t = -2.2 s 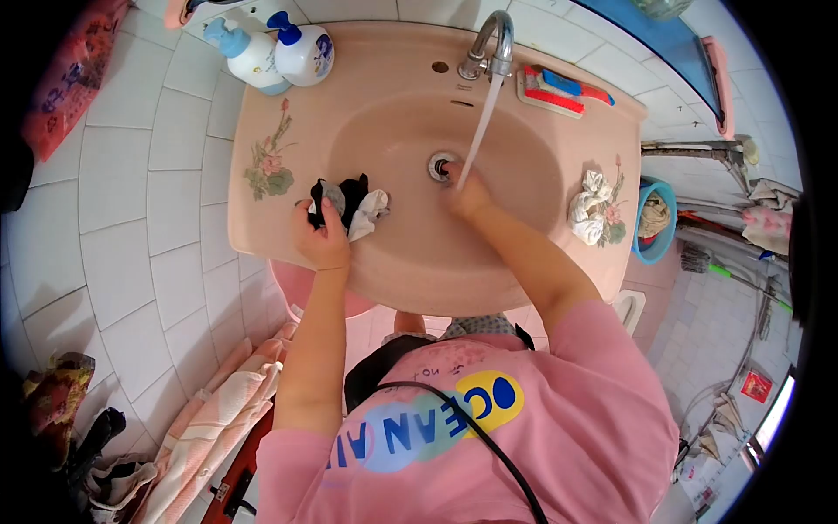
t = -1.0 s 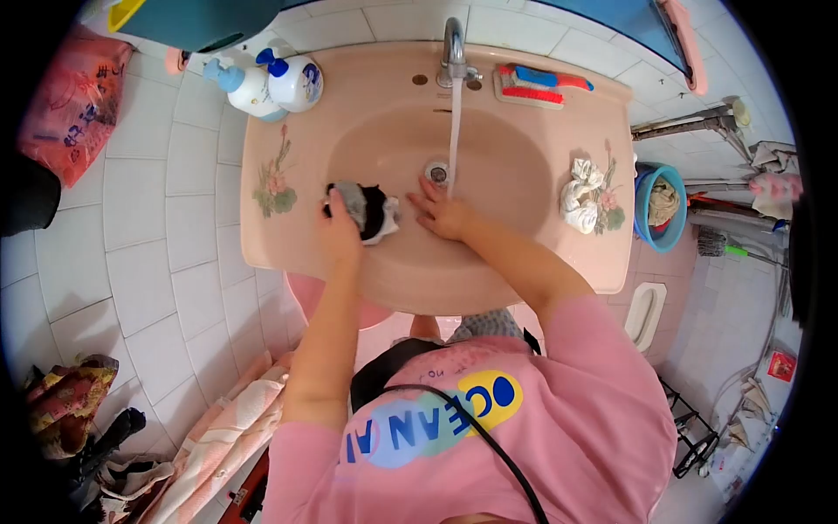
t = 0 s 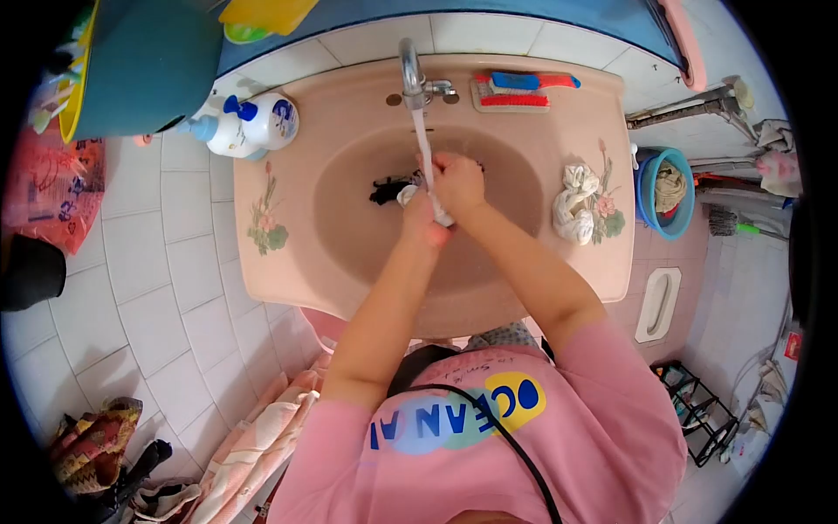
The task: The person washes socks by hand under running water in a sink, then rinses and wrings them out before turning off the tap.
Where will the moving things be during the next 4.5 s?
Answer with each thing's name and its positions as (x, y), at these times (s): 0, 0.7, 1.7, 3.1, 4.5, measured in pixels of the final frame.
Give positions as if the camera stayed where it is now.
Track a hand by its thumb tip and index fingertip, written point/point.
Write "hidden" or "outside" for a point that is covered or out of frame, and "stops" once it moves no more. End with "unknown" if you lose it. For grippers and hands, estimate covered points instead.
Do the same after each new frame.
white sock: (439, 210) (419, 216) (415, 204) (438, 195) (433, 192)
cream-colored cloth: (575, 203) (575, 203) (548, 185) (435, 213) (435, 213)
left hand: (420, 175)/(437, 174) (415, 156)/(433, 161) (371, 159)/(372, 184) (423, 169)/(433, 169) (429, 171)/(436, 173)
right hand: (416, 168)/(429, 181) (416, 236)/(421, 219) (508, 212)/(519, 186) (426, 175)/(436, 176) (435, 180)/(436, 171)

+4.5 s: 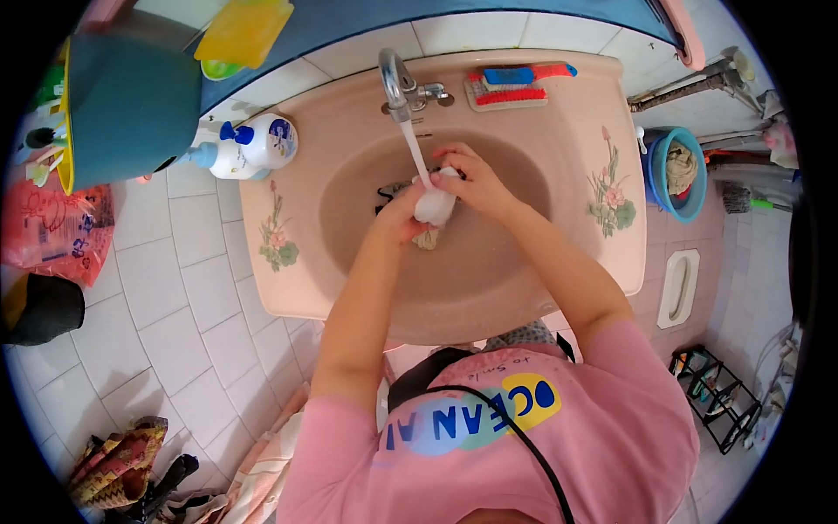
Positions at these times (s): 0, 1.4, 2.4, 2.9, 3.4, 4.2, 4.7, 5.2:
black and grey socks: (390, 198) (390, 198) (390, 198) (390, 198) (390, 198) (422, 214) (444, 215) (410, 211)
white sock: (436, 199) (454, 239) (602, 212) stops
cream-colored cloth: (426, 237) (426, 237) (420, 197) (430, 209) (399, 208) hidden hidden (365, 201)
left hand: (429, 178)/(437, 179) (437, 235)/(437, 228) (396, 190)/(409, 182) (421, 180)/(435, 173) (405, 195)/(420, 194) (423, 185)/(436, 180) (410, 178)/(425, 181) (389, 198)/(377, 179)
right hand: (435, 187)/(436, 178) (462, 266)/(472, 250) (434, 189)/(438, 175) (421, 188)/(433, 194) (412, 219)/(424, 221) (420, 216)/(429, 215) (444, 184)/(449, 184) (440, 182)/(439, 183)

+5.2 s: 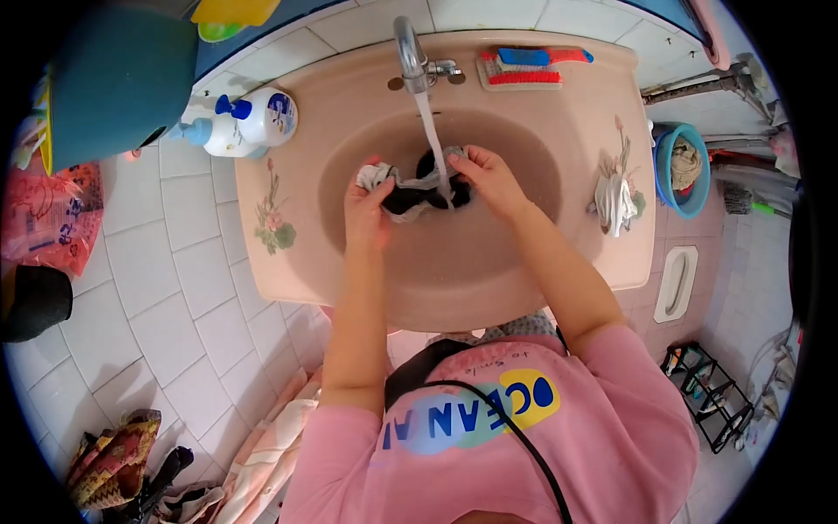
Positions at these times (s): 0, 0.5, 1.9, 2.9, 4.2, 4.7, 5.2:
black and grey socks: (419, 191) (407, 191) (464, 169) (464, 169) (424, 171) (447, 166) (428, 177)
cream-colored cloth: (375, 177) (352, 177) (402, 168) (427, 175) (421, 194) (434, 193) (426, 206)
left hand: (395, 177)/(382, 157) (363, 174)/(360, 160) (359, 155)/(383, 135) (430, 165)/(448, 169) (409, 171)/(428, 166) (411, 170)/(431, 170) (417, 165)/(438, 160)
right hand: (449, 162)/(448, 163) (446, 162)/(448, 159) (424, 186)/(426, 170) (413, 208)/(423, 205) (415, 211)/(425, 190) (425, 195)/(435, 187) (423, 188)/(433, 179)

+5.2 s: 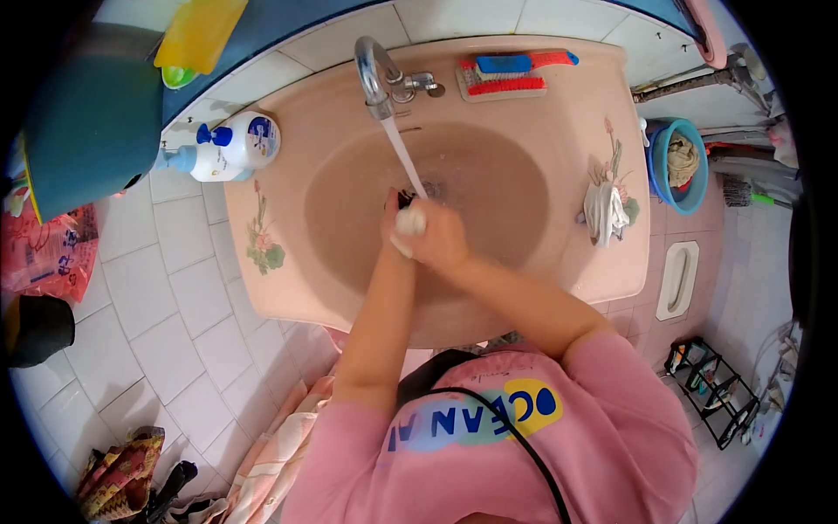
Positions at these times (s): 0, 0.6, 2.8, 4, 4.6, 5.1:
black and grey socks: (406, 199) (368, 205) stops
cream-colored cloth: (410, 224) (414, 201) (410, 215) (444, 213) (413, 204) (413, 203)
left hand: (400, 183)/(420, 176) (415, 215)/(405, 193) (384, 204)/(404, 189) (397, 182)/(381, 169) (354, 179)/(375, 172) (397, 196)/(411, 192)
right hand: (405, 207)/(415, 197) (427, 174)/(418, 175) (447, 181)/(439, 177) (425, 203)/(406, 195) (475, 193)/(461, 201) (435, 183)/(440, 189)

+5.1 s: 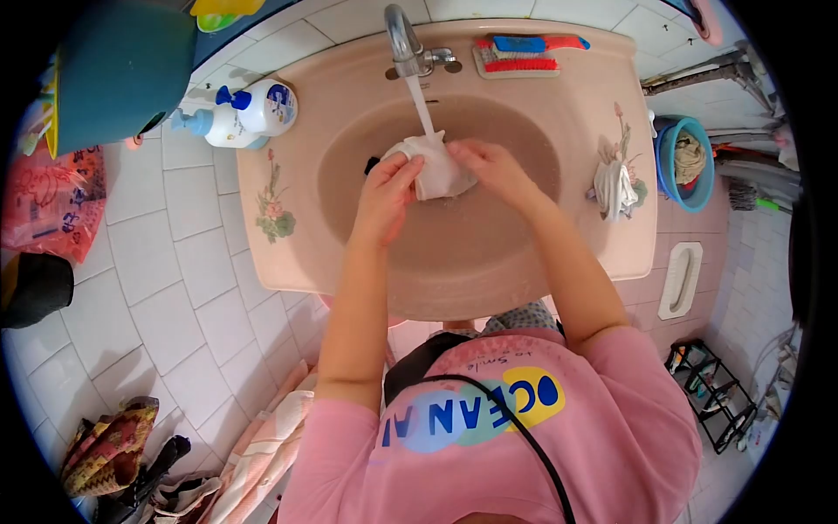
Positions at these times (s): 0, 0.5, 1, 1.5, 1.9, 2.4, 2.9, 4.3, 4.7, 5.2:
black and grey socks: (373, 166) (373, 166) (373, 166) (373, 166) (373, 166) (373, 166) (373, 166) (408, 170) (422, 165) (429, 164)
cream-colored cloth: (431, 166) (439, 164) (443, 183) (445, 178) (447, 184) (447, 186) (445, 181) (440, 201) (440, 193) (411, 204)
left hand: (416, 156)/(429, 155) (399, 136)/(411, 143) (426, 146)/(444, 150) (424, 145)/(441, 144) (422, 146)/(440, 144) (411, 160)/(426, 157) (395, 153)/(408, 152) (428, 163)/(443, 154) (416, 162)/(434, 153) (396, 160)/(432, 153)
right hand: (453, 148)/(457, 157) (400, 187)/(407, 185) (425, 151)/(432, 158) (440, 136)/(452, 148) (429, 152)/(439, 155) (409, 186)/(419, 182) (433, 144)/(436, 142) (421, 178)/(428, 179) (424, 156)/(437, 150) (406, 210)/(396, 189)

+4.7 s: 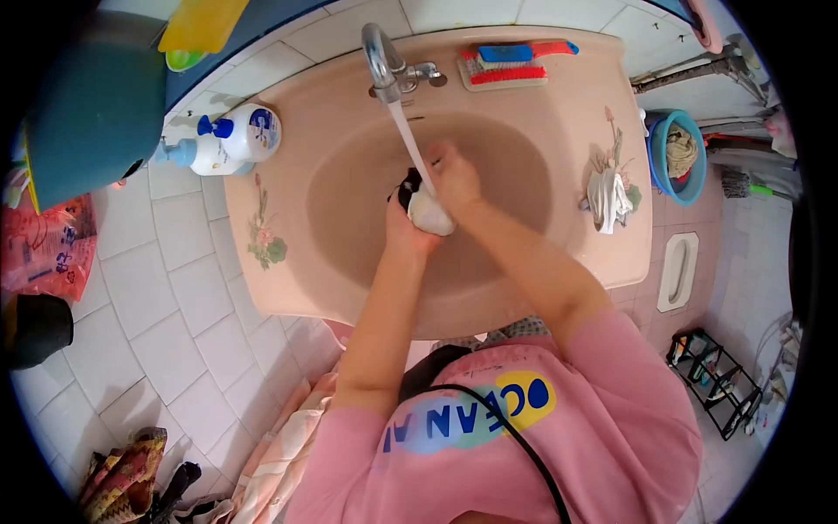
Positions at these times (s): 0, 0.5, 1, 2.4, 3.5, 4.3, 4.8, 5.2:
black and grey socks: (410, 187) (418, 185) (421, 201) (413, 193) (409, 177) (414, 183) (419, 195) (423, 190)
cream-colored cloth: (431, 212) (401, 228) (404, 260) (416, 223) (415, 225) (437, 209) (410, 238) (427, 215)
left hand: (404, 182)/(422, 172) (384, 180)/(420, 171) (409, 181)/(426, 176) (406, 184)/(428, 176) (404, 175)/(418, 170) (408, 175)/(427, 171) (401, 168)/(424, 162) (410, 174)/(425, 174)
right hand: (412, 176)/(425, 168) (397, 235)/(386, 214) (397, 235)/(404, 229) (403, 219)/(414, 207) (405, 204)/(413, 203) (417, 169)/(427, 171) (402, 240)/(416, 229) (419, 197)/(424, 192)

